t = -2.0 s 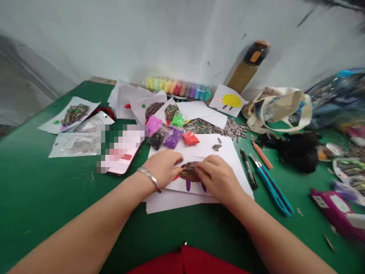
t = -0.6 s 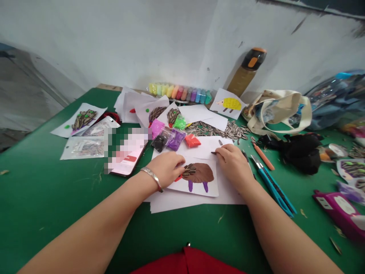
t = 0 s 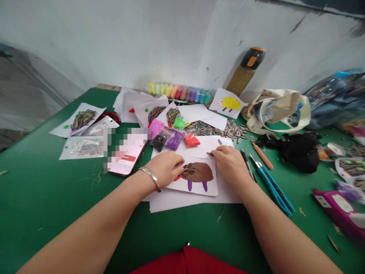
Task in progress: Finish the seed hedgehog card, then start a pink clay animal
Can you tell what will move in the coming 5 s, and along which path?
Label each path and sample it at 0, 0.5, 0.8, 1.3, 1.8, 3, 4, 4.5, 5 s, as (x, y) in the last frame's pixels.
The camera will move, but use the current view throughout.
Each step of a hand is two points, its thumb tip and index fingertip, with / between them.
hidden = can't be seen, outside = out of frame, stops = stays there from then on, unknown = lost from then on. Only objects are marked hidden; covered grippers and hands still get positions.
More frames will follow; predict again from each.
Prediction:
striped sunflower seed: (210, 154) (213, 154) (211, 157) (191, 175) stops
right hand: (217, 156)/(210, 155) (217, 153)/(213, 155) (215, 158)/(212, 160) (195, 176)/(190, 180) (195, 174)/(191, 179) (197, 172)/(196, 179) (199, 169)/(193, 169) stops

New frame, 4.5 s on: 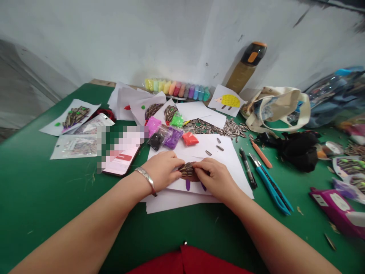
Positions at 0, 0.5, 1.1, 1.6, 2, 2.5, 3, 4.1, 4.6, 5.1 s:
striped sunflower seed: (208, 153) (208, 153) (208, 152) (208, 153) (214, 156) (194, 171) (190, 173) stops
left hand: (181, 173)/(182, 171) (180, 173)/(182, 172) (178, 178)/(182, 171) (176, 181)/(183, 170) (178, 180)/(181, 168) (182, 178)/(181, 167) (184, 179)/(181, 168) (185, 178)/(184, 165) (184, 175)/(184, 165) (182, 168)/(181, 165)
right hand: (197, 168)/(190, 170) (197, 169)/(190, 170) (213, 152)/(208, 149) (212, 155)/(207, 155) (217, 159)/(213, 159) (200, 172)/(191, 171) (196, 174)/(188, 176) (198, 172)/(195, 176) (195, 172)/(195, 179) (220, 154)/(215, 155)

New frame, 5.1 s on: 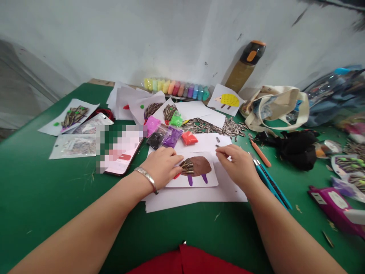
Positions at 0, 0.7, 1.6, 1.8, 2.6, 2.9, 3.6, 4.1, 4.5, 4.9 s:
striped sunflower seed: (218, 146) (219, 146) (217, 148) (208, 153) (195, 159) (193, 158) (194, 158) (196, 156) (194, 158) (193, 159)
left hand: (182, 167)/(180, 165) (180, 165)/(177, 173) (180, 165)/(178, 170) (181, 167)/(181, 167) stops
right hand: (219, 153)/(214, 154) (222, 150)/(217, 143) (222, 147)/(217, 146) (213, 152)/(209, 149) (202, 158)/(195, 157) (202, 158)/(193, 156) (201, 157)/(195, 156) (202, 156)/(197, 154) (201, 158)/(196, 157) (199, 158)/(194, 158)

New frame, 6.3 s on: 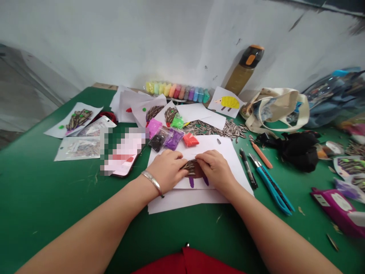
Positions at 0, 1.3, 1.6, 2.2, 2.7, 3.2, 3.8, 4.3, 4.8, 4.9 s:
left hand: (188, 171)/(185, 170) (189, 175)/(186, 169) (190, 176)/(186, 168) stops

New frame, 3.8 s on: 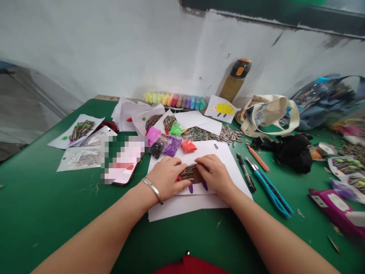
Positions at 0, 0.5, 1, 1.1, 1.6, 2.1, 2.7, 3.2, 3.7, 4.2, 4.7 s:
left hand: (190, 182)/(187, 173) (190, 183)/(186, 175) (190, 183)/(185, 176) (190, 183)/(186, 175) (190, 184)/(187, 173) (190, 184)/(187, 173) (191, 185)/(187, 172) (191, 185)/(187, 172) (191, 185)/(186, 174) (191, 183)/(184, 178) (191, 183)/(182, 179)
right hand: (199, 164)/(193, 162) (200, 164)/(194, 165) (199, 165)/(195, 166) (199, 164)/(195, 166) (198, 163)/(195, 165) (198, 164)/(195, 165) (197, 164)/(194, 166) (197, 164)/(194, 166) (220, 149)/(214, 145) (219, 153)/(211, 153) (219, 150)/(214, 150)

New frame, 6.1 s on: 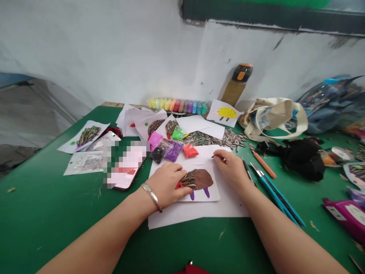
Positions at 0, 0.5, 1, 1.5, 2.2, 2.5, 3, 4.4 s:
striped sunflower seed: (213, 157) (212, 158) (213, 157) (208, 161) (198, 172) stops
right hand: (217, 158)/(213, 155) (216, 158)/(212, 155) (217, 158)/(212, 154) (213, 161)/(209, 159) (206, 171)/(200, 172) (200, 172)/(198, 174) (198, 172)/(196, 175) (201, 174)/(201, 179)

